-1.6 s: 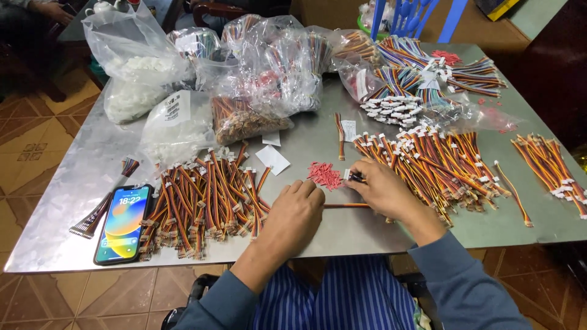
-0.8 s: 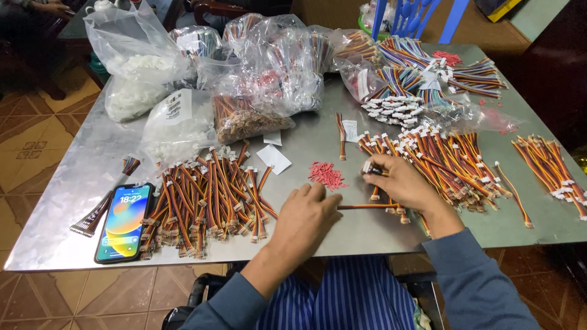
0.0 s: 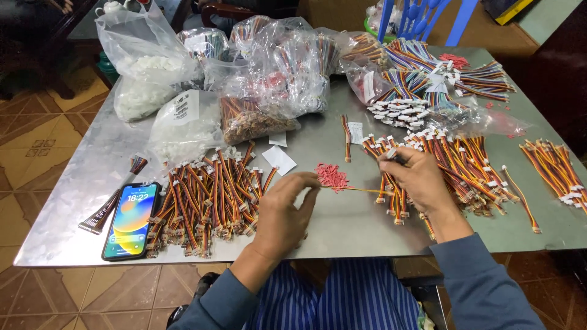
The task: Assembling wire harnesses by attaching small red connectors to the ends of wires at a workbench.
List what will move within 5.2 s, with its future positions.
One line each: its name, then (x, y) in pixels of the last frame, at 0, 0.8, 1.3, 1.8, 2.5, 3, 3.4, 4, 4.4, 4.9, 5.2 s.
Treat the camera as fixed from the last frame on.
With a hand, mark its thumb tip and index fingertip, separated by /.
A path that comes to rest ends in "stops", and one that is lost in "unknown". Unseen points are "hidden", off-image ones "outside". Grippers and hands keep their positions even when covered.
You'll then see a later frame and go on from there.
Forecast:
black tool with white connector tip: (395, 156) (363, 176) (349, 186) (343, 191) (340, 188) (360, 184) (357, 192) (375, 146) (419, 167) (420, 171) (396, 189)
orange-red wire harness: (356, 189) (339, 178) (336, 185) (330, 184) (335, 187) (342, 189) (305, 205) hidden hidden hidden hidden
left hand: (316, 189)/(321, 185) (318, 183)/(318, 175) (328, 187)/(327, 179) (326, 184)/(329, 178) (335, 188)/(334, 180) (322, 184)/(322, 177) (279, 176)/(285, 171) (294, 227)/(299, 219) (266, 232)/(266, 222) (323, 223)/(326, 212) (319, 204)/(319, 178)
right hand: (381, 165)/(381, 158) (344, 183)/(341, 171) (331, 189)/(334, 187) (327, 191)/(326, 181) (338, 192)/(350, 207) (353, 192)/(368, 200) (349, 206)/(348, 204) (371, 157)/(375, 152) (397, 168)/(428, 185) (412, 179)/(416, 178) (390, 197)/(384, 195)

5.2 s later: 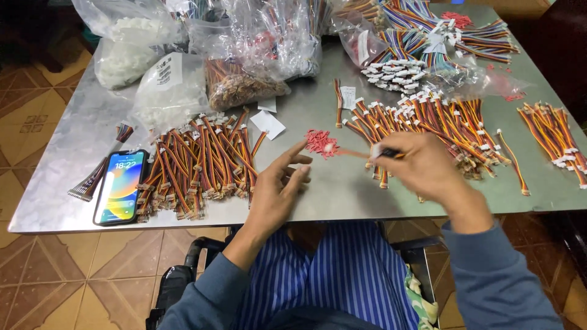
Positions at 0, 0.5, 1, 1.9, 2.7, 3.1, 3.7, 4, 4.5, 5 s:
black tool with white connector tip: (383, 152) (355, 141) (348, 151) (351, 158) (344, 158) (348, 162) (348, 164) (368, 164) (345, 181) (350, 162)
orange-red wire harness: (356, 154) (307, 127) (326, 132) (327, 157) (327, 157) (330, 165) (329, 169) (331, 155) (336, 135) (342, 146)
left hand: (306, 169)/(306, 142) (268, 148)/(273, 147) (287, 155)/(288, 153) (299, 165)/(302, 157) (302, 166)/(305, 158) (312, 166)/(313, 161) (313, 167)/(315, 168) (298, 163)/(302, 163) (291, 158)/(297, 159) (300, 161)/(304, 162)
right hand: (378, 160)/(372, 159) (345, 150)/(347, 144) (351, 153)/(350, 149) (329, 163)/(327, 156) (336, 162)/(327, 149) (344, 167)/(340, 168) (341, 169)/(354, 180) (344, 165)/(346, 157) (345, 186)/(339, 182) (324, 166)/(319, 157)

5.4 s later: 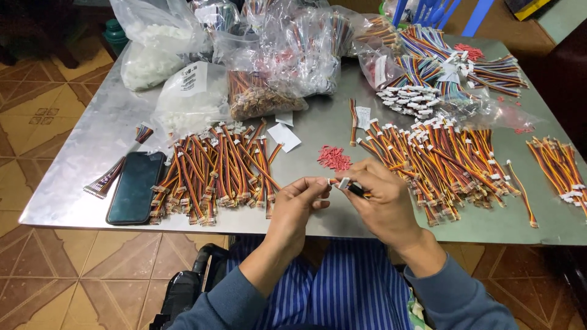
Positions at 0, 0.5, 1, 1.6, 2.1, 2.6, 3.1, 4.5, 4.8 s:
black tool with white connector tip: (350, 187) (353, 185) (350, 190) (339, 190) (360, 181) (385, 162) (403, 155) (409, 155) (393, 166)
orange-red wire harness: (338, 182) (336, 183) (334, 186) (334, 188) (341, 182) (269, 173) hidden hidden hidden
left hand: (325, 181)/(330, 183) (329, 181)/(333, 185) (330, 182)/(334, 187) (329, 184)/(333, 189) (320, 176)/(327, 181) (245, 131)/(249, 125) (247, 138)/(253, 114) (312, 175)/(314, 167) (319, 176)/(319, 168)
right hand: (340, 183)/(334, 174) (331, 187)/(334, 181) (329, 189)/(329, 182) (336, 188)/(354, 206) (348, 191)/(354, 185) (376, 169)/(377, 170) (396, 163)/(404, 170) (387, 162)/(386, 153) (368, 168)/(371, 157)

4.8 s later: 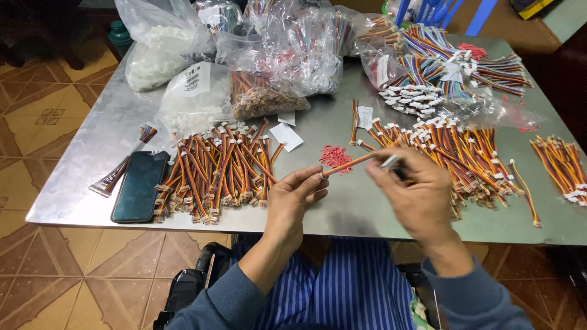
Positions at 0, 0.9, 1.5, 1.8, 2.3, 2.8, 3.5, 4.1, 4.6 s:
black tool with white connector tip: (394, 166) (359, 183) (343, 187) (342, 186) (362, 182) (394, 156) (352, 175) (363, 172) (346, 185)
orange-red wire harness: (360, 160) (342, 184) (338, 185) (359, 180) (343, 182) (270, 175) hidden hidden hidden
orange-red wire harness: hidden hidden hidden hidden hidden hidden (330, 173) (333, 145) (354, 162)
left hand: (320, 176)/(320, 168) (335, 185)/(337, 179) (332, 185)/(334, 178) (336, 188)/(339, 180) (324, 178)/(329, 170) (254, 136)/(246, 111) (312, 162)/(313, 156) (303, 159)/(298, 154) (311, 170)/(307, 163)
right hand: (369, 168)/(372, 157) (334, 187)/(341, 185) (344, 188)/(352, 202) (341, 190)/(352, 203) (354, 190)/(365, 192) (385, 162)/(388, 159) (344, 177)/(346, 172) (357, 179)/(354, 177) (347, 189)/(341, 186)

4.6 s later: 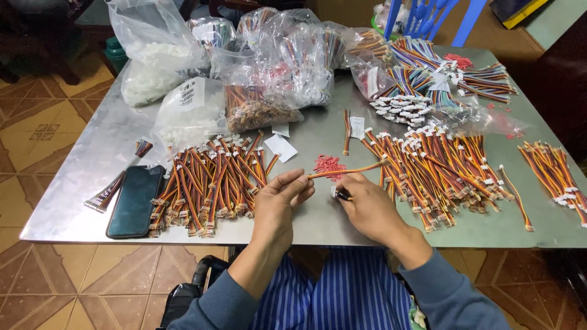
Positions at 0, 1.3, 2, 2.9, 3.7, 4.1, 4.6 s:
black tool with white connector tip: (340, 193) (360, 187) (355, 189) (338, 195) (344, 194) (400, 163) (401, 161)
orange-red wire harness: (348, 171) (348, 180) (338, 190) (334, 194) (324, 186) (263, 184) hidden
left hand: (305, 180)/(302, 173) (318, 186)/(316, 180) (331, 190)/(333, 184) (331, 194)/(332, 188) (326, 188)/(320, 175) (235, 155)/(237, 137) (264, 156)/(267, 143)
right hand: (341, 198)/(336, 195) (336, 191)/(335, 184) (329, 192)/(334, 186) (340, 199)/(354, 214) (337, 200)/(344, 209) (387, 174)/(395, 176) (392, 170)/(402, 177)

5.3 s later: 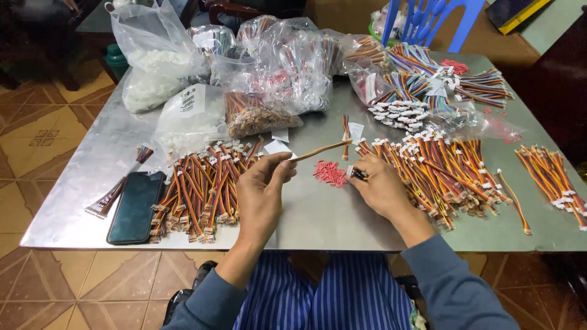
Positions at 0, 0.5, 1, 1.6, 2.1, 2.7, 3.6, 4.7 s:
black tool with white connector tip: (355, 172) (363, 187) (363, 192) (350, 198) (358, 195) (337, 199) (336, 200) (393, 165)
orange-red wire harness: (320, 150) (329, 168) (354, 184) (359, 184) (343, 193) (354, 187) (350, 187) (263, 187)
left hand: (288, 163)/(292, 154) (295, 171)/(295, 165) (320, 191)/(322, 184) (331, 193)/(333, 185) (332, 194)/(334, 186) (324, 193)/(327, 185) (330, 199)/(334, 192) (236, 155)/(232, 139)
right hand: (350, 180)/(350, 174) (351, 192)/(340, 185) (339, 194)/(336, 188) (337, 197)/(333, 192) (332, 197)/(335, 191) (339, 199)/(345, 209) (334, 200)/(343, 215) (387, 171)/(393, 179)

